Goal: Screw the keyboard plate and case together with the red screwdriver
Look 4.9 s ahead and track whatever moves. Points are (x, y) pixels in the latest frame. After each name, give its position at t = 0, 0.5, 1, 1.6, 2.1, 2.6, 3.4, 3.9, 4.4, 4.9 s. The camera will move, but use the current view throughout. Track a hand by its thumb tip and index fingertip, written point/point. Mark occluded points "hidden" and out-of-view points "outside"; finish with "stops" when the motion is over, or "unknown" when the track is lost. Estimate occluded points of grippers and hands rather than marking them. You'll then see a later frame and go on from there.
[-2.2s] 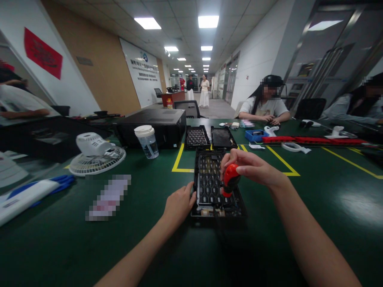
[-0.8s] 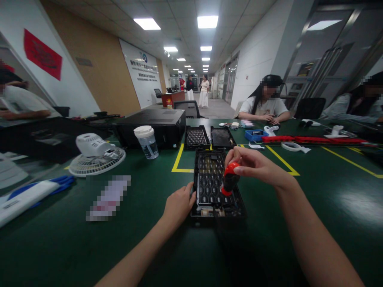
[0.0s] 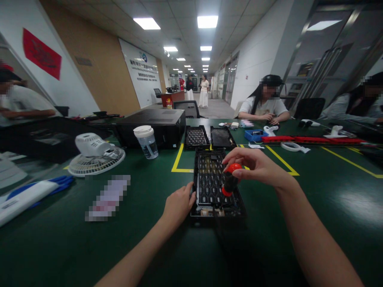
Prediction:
right hand: (232, 175)/(226, 164) (231, 174)/(226, 169) (230, 172)/(230, 170) (226, 172)/(239, 169) (223, 167)/(238, 167) (222, 161)/(241, 165) (223, 155)/(242, 163) (226, 158)/(235, 162) (232, 154)/(234, 166) (230, 154)/(214, 161)

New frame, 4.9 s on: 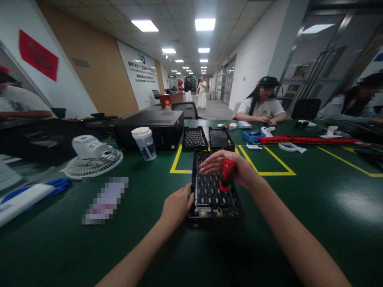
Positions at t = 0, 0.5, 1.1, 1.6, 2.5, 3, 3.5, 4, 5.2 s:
right hand: (225, 155)/(209, 161) (228, 153)/(228, 167) (225, 156)/(225, 170) (225, 154)/(221, 168) (229, 158)/(220, 166) (230, 162)/(222, 167) (230, 163)/(223, 167) (229, 166)/(224, 167) (226, 169)/(228, 167)

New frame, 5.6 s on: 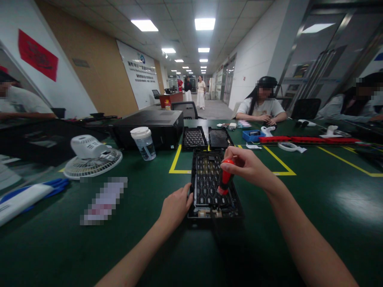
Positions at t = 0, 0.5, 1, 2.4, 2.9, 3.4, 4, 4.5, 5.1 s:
right hand: (221, 167)/(230, 167) (219, 165)/(234, 165) (218, 164)/(233, 164) (215, 158)/(233, 164) (216, 158)/(224, 160) (220, 158)/(211, 160) (230, 158)/(226, 177) (231, 161)/(226, 173) (232, 161)/(225, 169)

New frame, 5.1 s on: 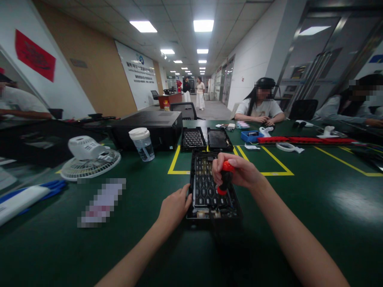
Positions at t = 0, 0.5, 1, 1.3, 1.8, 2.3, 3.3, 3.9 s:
right hand: (230, 161)/(223, 170) (229, 163)/(223, 168) (228, 164)/(222, 167) (227, 165)/(224, 167) (226, 169)/(225, 168) (223, 168)/(226, 167) (219, 164)/(233, 164) (220, 159)/(234, 163)

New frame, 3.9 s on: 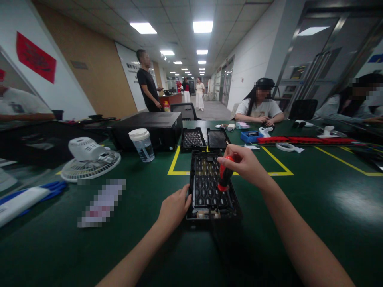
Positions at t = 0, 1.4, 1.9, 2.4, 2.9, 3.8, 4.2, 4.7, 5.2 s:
right hand: (219, 160)/(233, 163) (219, 155)/(236, 164) (219, 156)/(234, 165) (215, 157)/(215, 155) (221, 155)/(207, 164) (226, 161)/(218, 172) (226, 161)/(218, 170) (224, 163)/(218, 171) (221, 168)/(215, 174)

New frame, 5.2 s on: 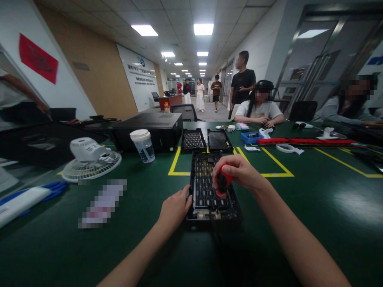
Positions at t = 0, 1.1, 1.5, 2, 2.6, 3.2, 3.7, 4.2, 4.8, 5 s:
right hand: (222, 170)/(216, 175) (214, 168)/(214, 171) (213, 168)/(218, 170) (213, 161)/(224, 168) (214, 158)/(231, 166) (217, 158)/(232, 165) (227, 156)/(229, 166) (221, 158)/(219, 163) (222, 161)/(215, 173) (223, 160)/(217, 172)

